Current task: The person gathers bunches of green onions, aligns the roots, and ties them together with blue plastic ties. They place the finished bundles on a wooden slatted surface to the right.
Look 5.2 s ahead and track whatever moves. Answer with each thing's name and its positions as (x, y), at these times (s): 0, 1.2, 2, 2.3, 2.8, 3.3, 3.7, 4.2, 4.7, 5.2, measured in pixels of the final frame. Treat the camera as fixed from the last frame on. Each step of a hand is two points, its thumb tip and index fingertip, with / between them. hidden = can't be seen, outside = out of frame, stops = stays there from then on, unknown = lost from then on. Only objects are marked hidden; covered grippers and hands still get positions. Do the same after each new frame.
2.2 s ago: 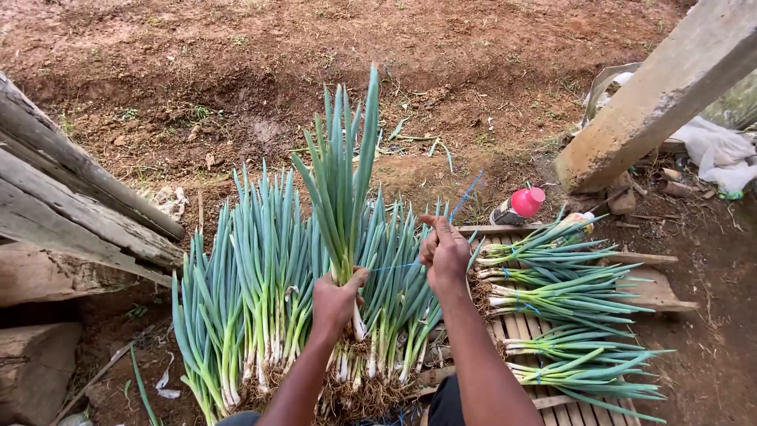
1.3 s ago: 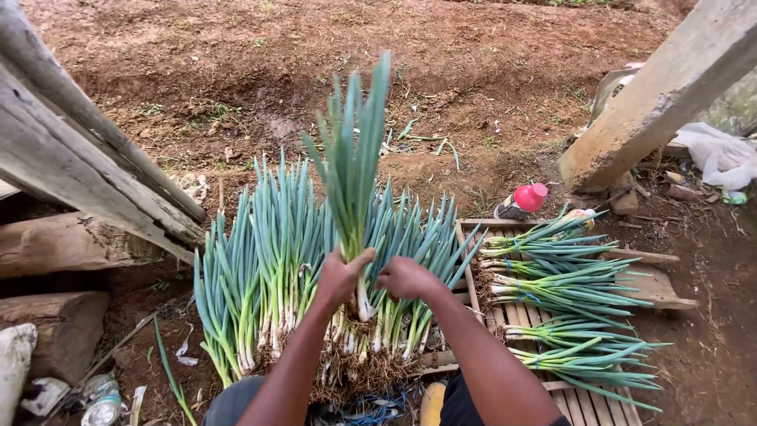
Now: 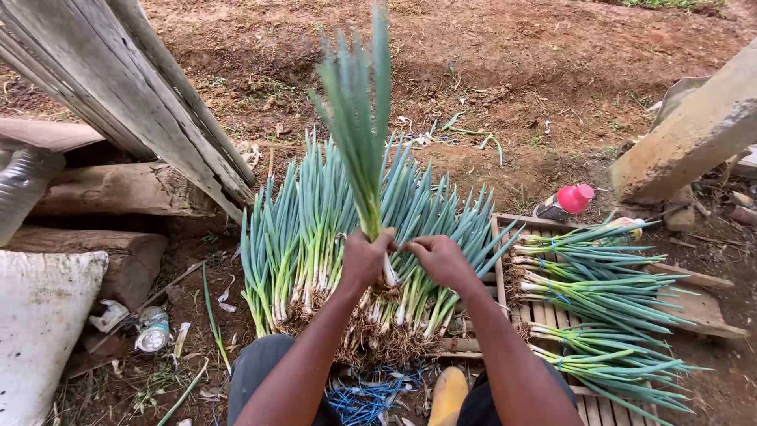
bunch of green onions: (365, 172) (417, 199) (418, 214) (406, 215) (402, 215) (405, 223) (402, 227) (408, 227) (400, 228) (402, 224)
blue plastic tie: (400, 246) hidden hidden hidden hidden hidden hidden hidden hidden (389, 258)
left hand: (398, 238)/(395, 248) (423, 253)/(399, 240) (421, 260)/(396, 259) (415, 256)/(390, 262) (410, 251)/(381, 260) (391, 248)/(386, 247) (389, 268)/(391, 265) (396, 268)/(399, 261) (384, 273)/(378, 263) (389, 264)/(380, 269)
right hand: (408, 254)/(404, 254) (410, 268)/(406, 279) (414, 273)/(414, 280) (410, 263)/(408, 277) (402, 264)/(400, 274) (397, 270)/(394, 277) (393, 288)/(392, 291) (405, 282)/(407, 288) (403, 276)/(403, 283) (394, 264)/(391, 266)

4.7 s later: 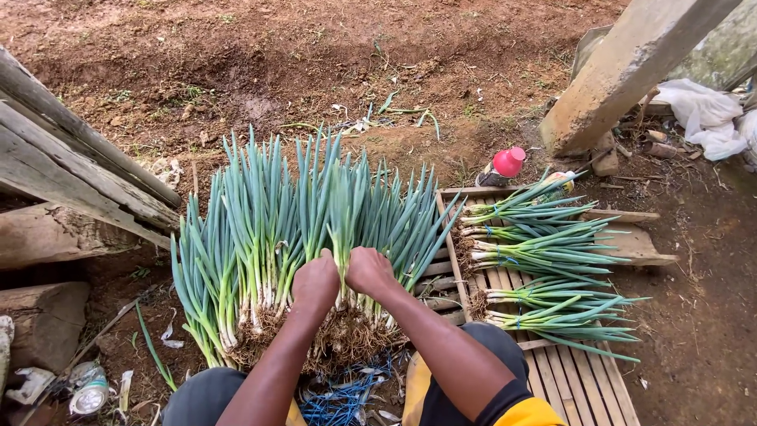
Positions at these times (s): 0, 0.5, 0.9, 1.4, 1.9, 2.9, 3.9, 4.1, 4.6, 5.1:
left hand: (332, 274)/(326, 265) (335, 265)/(328, 271) (332, 249)/(332, 262) (336, 251)/(340, 260) (336, 249)/(339, 255) (336, 252)/(337, 254) (334, 247)/(336, 253) (335, 246)/(338, 248) (341, 261)/(344, 251) (343, 257)/(343, 251)
right hand: (353, 273)/(355, 280) (340, 264)/(338, 266) (347, 243)/(345, 248) (346, 251)/(341, 259) (347, 243)/(342, 255) (346, 253)/(352, 241) (345, 250)/(349, 242) (347, 248)/(349, 242) (354, 246)/(355, 244) (347, 252)/(345, 251)

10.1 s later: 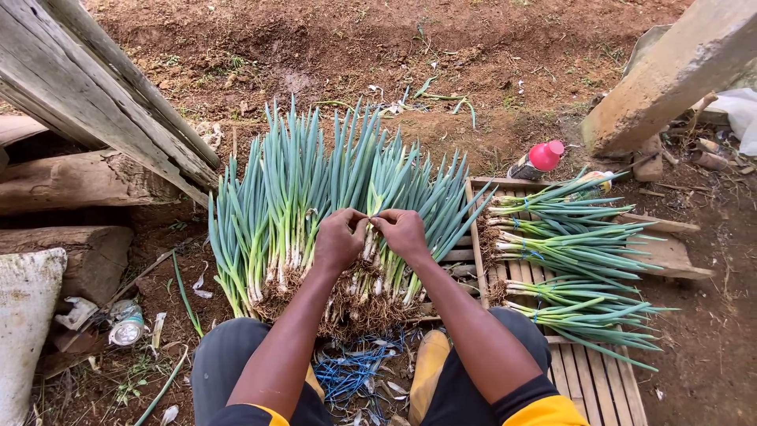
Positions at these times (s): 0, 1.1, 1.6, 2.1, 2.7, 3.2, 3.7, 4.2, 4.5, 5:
blue plastic tie: (369, 219) (371, 222) hidden hidden (379, 233) (383, 231) stops
left hand: (367, 222)/(367, 222) (373, 228)/(371, 226) (371, 229)/(376, 226) (372, 231)/(374, 231) (379, 239)/(382, 241) stops
right hand: (375, 221)/(371, 219) (379, 221)/(372, 222) (380, 221)/(377, 223) (383, 224)/(379, 224) (380, 225)/(379, 223) (386, 221)/(382, 219) (402, 239)/(397, 233) (387, 238)/(384, 232) (385, 237)/(387, 237) (392, 241)/(388, 244)

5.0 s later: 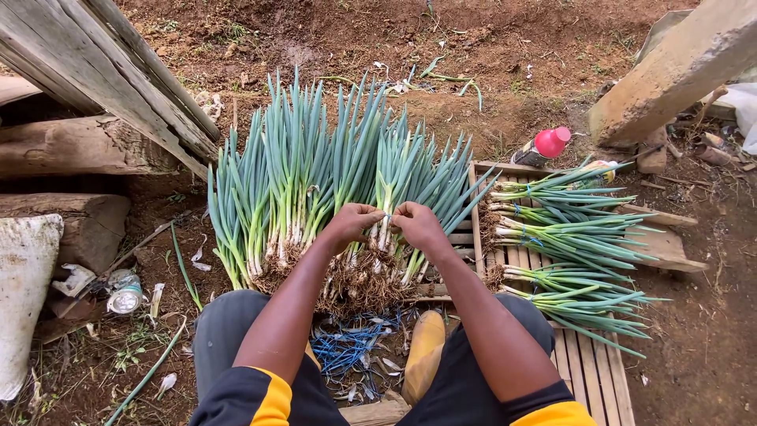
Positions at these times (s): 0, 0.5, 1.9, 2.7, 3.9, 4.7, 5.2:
left hand: (385, 214)/(382, 220) (379, 207)/(377, 212) (366, 212)/(364, 217) (374, 210)/(382, 210) (384, 208)/(384, 209) (358, 196)/(375, 198) (357, 200)/(375, 202)
right hand: (394, 220)/(390, 223) (403, 215)/(399, 216) (397, 207)/(398, 207) (395, 204)/(397, 203) (375, 214)/(377, 209) (385, 206)/(387, 204) (387, 206)/(388, 205)

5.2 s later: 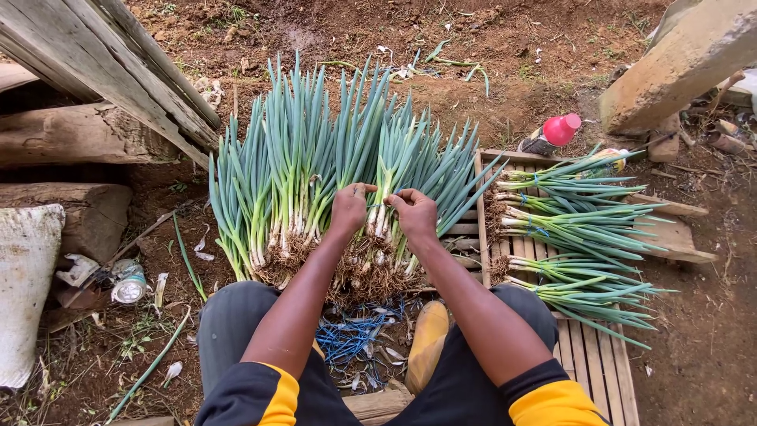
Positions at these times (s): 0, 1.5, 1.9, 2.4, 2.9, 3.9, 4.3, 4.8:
left hand: (360, 190)/(378, 192) (387, 187)/(386, 186) (385, 191)/(386, 191) (392, 192)/(383, 181) (387, 204)/(388, 201) (389, 200)/(387, 199) (395, 205)/(392, 199) (396, 201)/(395, 195)
right hand: (391, 197)/(392, 196) (388, 216)/(384, 215) (383, 218)/(380, 227) (379, 222)/(381, 228) (393, 204)/(390, 203) (396, 200)/(393, 199) (401, 198)/(397, 196) (399, 196)/(397, 195)

